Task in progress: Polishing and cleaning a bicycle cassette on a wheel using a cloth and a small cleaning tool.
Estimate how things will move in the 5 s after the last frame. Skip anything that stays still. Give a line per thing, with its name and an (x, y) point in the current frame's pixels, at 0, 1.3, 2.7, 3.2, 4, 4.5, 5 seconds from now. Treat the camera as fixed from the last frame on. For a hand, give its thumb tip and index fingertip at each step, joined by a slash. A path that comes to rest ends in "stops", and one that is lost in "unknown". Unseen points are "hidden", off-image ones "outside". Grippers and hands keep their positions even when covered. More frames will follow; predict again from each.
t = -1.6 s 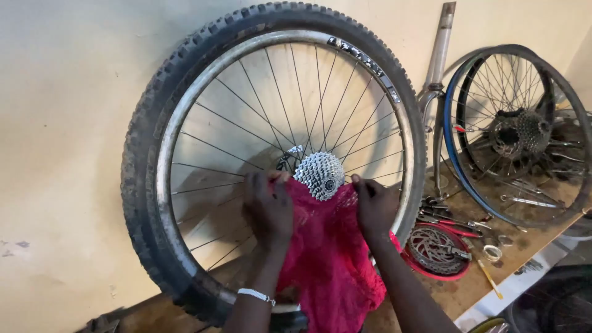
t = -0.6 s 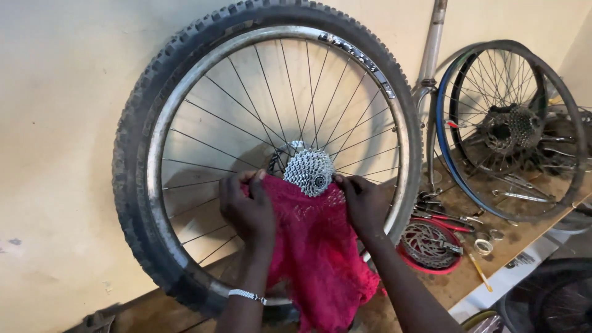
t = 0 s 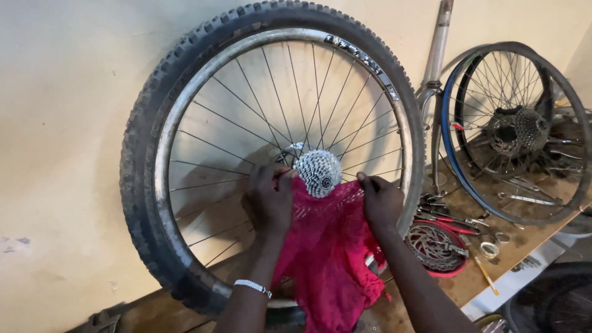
red cloth: (328, 250) (316, 259) (330, 250) (341, 249) (332, 258) (333, 252) (324, 256)
left hand: (297, 172)/(287, 172) (253, 193)/(247, 194) (295, 172)/(289, 174) (303, 180)/(295, 180) (298, 182)/(289, 183) (298, 187)/(290, 189) (283, 183)/(274, 185)
right hand: (358, 174)/(360, 182) (330, 204)/(332, 204) (355, 178)/(361, 181) (368, 172)/(375, 177) (326, 198)/(338, 198) (341, 198)/(350, 195) (328, 202)/(332, 200)

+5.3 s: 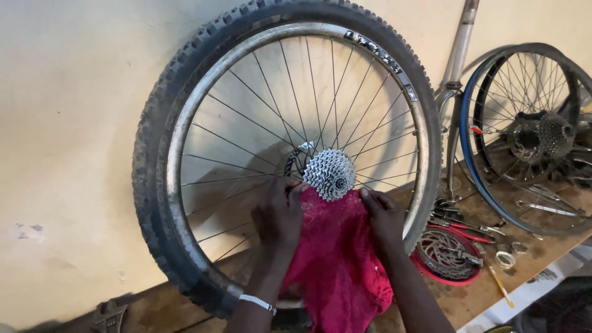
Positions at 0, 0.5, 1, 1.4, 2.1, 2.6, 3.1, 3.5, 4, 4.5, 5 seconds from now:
red cloth: (335, 257) (337, 255) (338, 255) (342, 256) (339, 257) (340, 255) (345, 251) (344, 250) (345, 258) (337, 263) (335, 262)
left hand: (305, 186)/(296, 186) (312, 177)/(304, 180) (305, 179)/(298, 181) (314, 183)/(306, 186) (303, 176)/(295, 179) (306, 172)/(299, 176) (315, 178)/(305, 182) (306, 184)/(297, 189) (307, 214)/(304, 215) (299, 209)/(295, 208) (301, 194)/(293, 194)
right hand: (358, 190)/(360, 191) (363, 187)/(364, 190) (359, 183)/(361, 186) (367, 180)/(370, 185) (362, 178)/(364, 186) (369, 174)/(372, 181) (373, 174)/(377, 182) (372, 180)/(374, 185) (347, 200)/(350, 197) (346, 205)/(346, 201) (348, 195)/(348, 196)

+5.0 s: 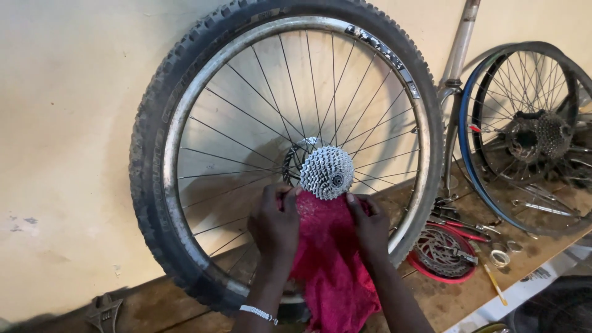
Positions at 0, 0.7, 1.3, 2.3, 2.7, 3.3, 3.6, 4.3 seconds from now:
left hand: (298, 191)/(290, 191) (296, 172)/(287, 175) (289, 170)/(284, 172) (292, 169)/(286, 171) (283, 162)/(279, 162) (301, 171)/(294, 175) (289, 161)/(278, 165) (300, 177)/(290, 182)
right hand: (345, 192)/(345, 194) (348, 192)/(352, 191) (351, 190)/(357, 190) (359, 185)/(362, 185) (353, 190)/(358, 191) (367, 180)/(374, 182) (356, 184)/(362, 186) (372, 172)/(379, 177)

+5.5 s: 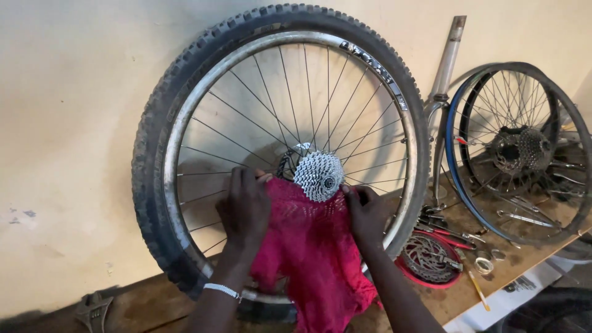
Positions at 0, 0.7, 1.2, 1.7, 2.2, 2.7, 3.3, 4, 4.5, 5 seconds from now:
red cloth: (313, 254) (323, 250) (323, 248) (329, 256) (312, 261) (320, 266) (310, 272) (301, 280) (306, 276) (305, 267)
left hand: (271, 175)/(260, 179) (287, 173)/(280, 179) (283, 167)/(276, 173) (278, 206)/(274, 203) (254, 206)/(250, 208) (297, 230)/(289, 220) (257, 224)/(248, 221) (298, 223)/(294, 222) (291, 218)/(294, 220) (288, 204)/(285, 204)
right hand: (345, 186)/(349, 190) (358, 177)/(363, 180) (355, 176)/(358, 177) (354, 191)/(353, 194) (333, 207)/(331, 209) (333, 209)/(331, 207) (329, 236)/(327, 239) (311, 222)/(308, 221) (319, 233)/(320, 226) (317, 210)/(320, 209)

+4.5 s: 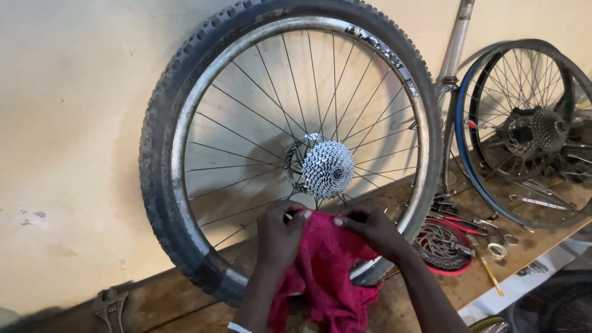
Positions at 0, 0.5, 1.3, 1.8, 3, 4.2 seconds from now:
red cloth: (322, 268) (320, 260) (320, 257) (321, 258) (320, 248) (327, 247)
left hand: (305, 211)/(308, 213) (302, 197)/(298, 196) (298, 196)/(295, 202) (303, 192)/(302, 192) (298, 180)/(293, 184) (300, 180)/(291, 181)
right hand: (334, 225)/(334, 218) (330, 202)/(334, 200) (333, 200)/(331, 206) (340, 196)/(339, 202) (351, 189)/(354, 186) (364, 181)/(371, 183)

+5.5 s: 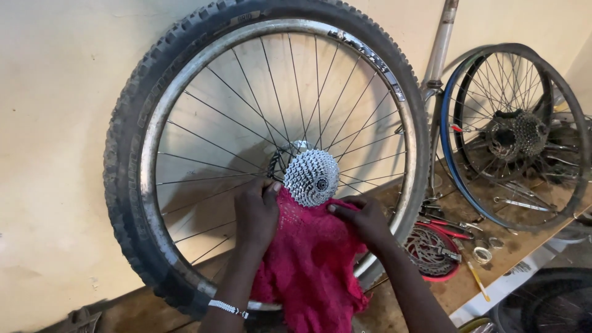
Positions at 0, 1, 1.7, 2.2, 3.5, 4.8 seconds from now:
left hand: (275, 184)/(282, 188) (284, 193)/(283, 192) (275, 183)/(273, 186) (288, 178)/(277, 180) (294, 160)/(284, 164) (283, 155)/(277, 158)
right hand: (325, 211)/(331, 206) (337, 200)/(341, 204) (327, 204)/(331, 205) (342, 205)/(337, 206) (346, 199)/(343, 203) (345, 198)/(343, 204)

